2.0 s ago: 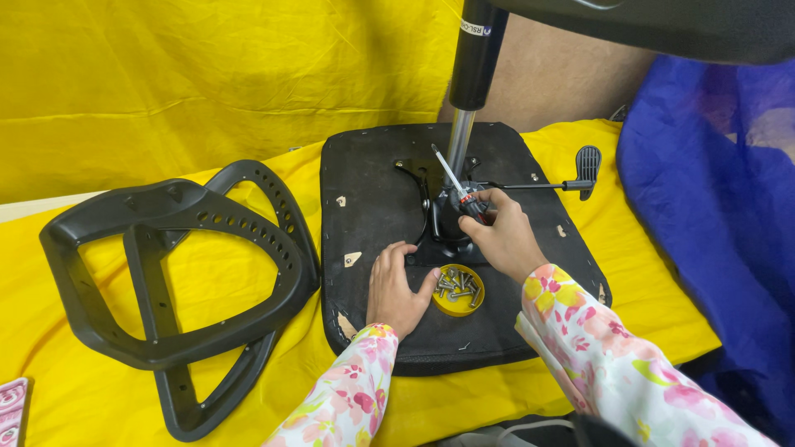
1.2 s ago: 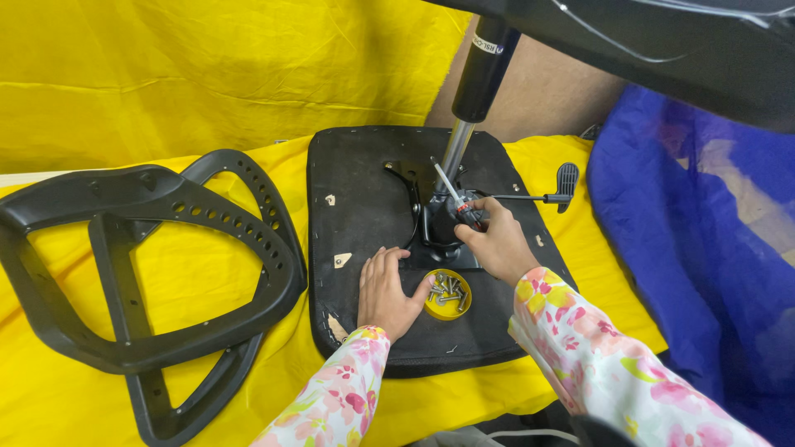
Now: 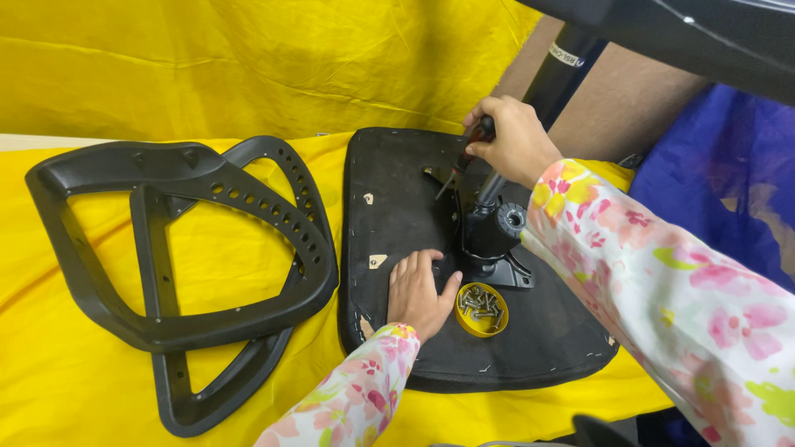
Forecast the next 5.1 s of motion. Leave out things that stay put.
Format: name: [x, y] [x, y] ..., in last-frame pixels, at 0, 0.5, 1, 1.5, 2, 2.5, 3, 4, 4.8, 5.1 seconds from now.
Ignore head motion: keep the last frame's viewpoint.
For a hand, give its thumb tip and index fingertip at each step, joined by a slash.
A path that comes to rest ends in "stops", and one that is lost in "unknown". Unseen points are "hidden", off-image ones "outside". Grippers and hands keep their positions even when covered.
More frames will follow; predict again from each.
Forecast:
screwdriver with black and red handle: [463, 161] [452, 137] [454, 139] [454, 138] [452, 143] [447, 137] [456, 141] [457, 140] [455, 141] [450, 138]
left hand: [458, 275]/[437, 257] [446, 266]/[438, 259] stops
right hand: [470, 151]/[473, 125] [460, 127]/[457, 112] [464, 128]/[461, 114] [464, 126]/[462, 113] [451, 110]/[471, 117] [449, 124]/[445, 119] [458, 123]/[458, 116] [458, 124]/[458, 111] [452, 126]/[466, 105] [456, 134]/[446, 111]

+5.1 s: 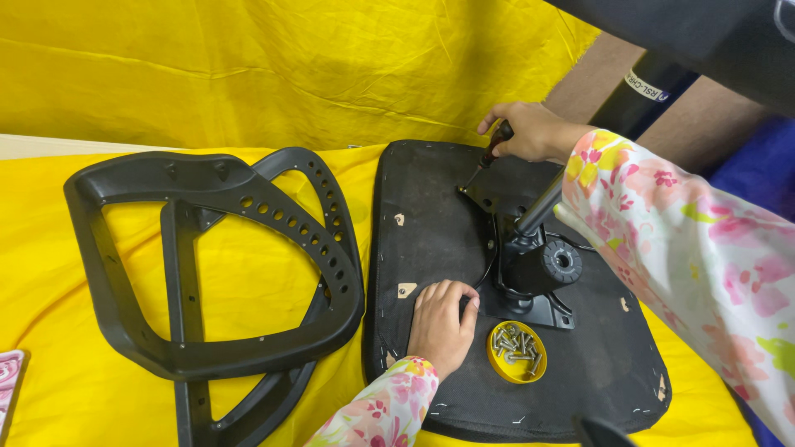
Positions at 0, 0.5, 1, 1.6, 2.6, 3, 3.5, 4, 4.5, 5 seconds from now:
right hand: [495, 154]/[484, 129] [491, 153]/[481, 132] [494, 155]/[484, 135] [498, 155]/[485, 128] [497, 145]/[488, 116] [499, 132]/[502, 124] [493, 127]/[507, 123] [483, 126]/[513, 118] [492, 147]/[508, 133] [493, 145]/[495, 125]

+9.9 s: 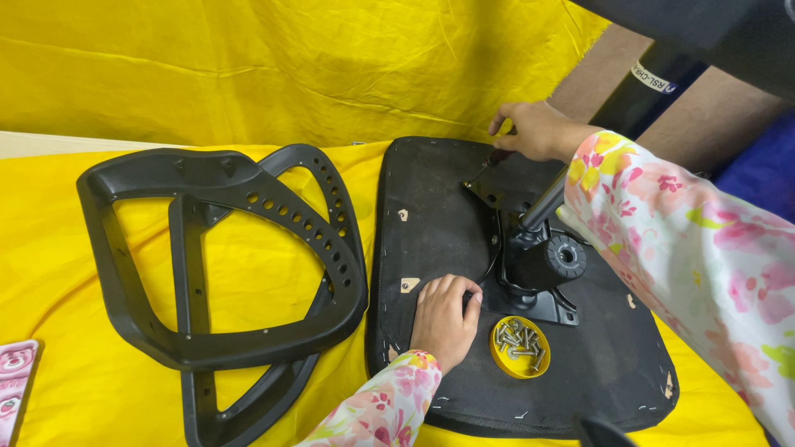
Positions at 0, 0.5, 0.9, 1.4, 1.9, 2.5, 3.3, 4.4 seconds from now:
screwdriver with black and red handle: [497, 156] [495, 155] [492, 155] [490, 153] [493, 154] [495, 153] [494, 159] [444, 270]
left hand: [478, 295]/[474, 294] [478, 294]/[474, 294] [477, 293]/[473, 293] [490, 296]/[464, 260] [457, 267]/[443, 231] [442, 256]/[423, 222] [442, 257]/[421, 224] [456, 182]/[459, 181]
right hand: [496, 146]/[495, 129] [493, 132]/[507, 129] [495, 158]/[491, 130] [498, 149]/[494, 125] [493, 148]/[493, 132] [497, 148]/[491, 133] [504, 171]/[494, 151] [427, 269]/[417, 280]

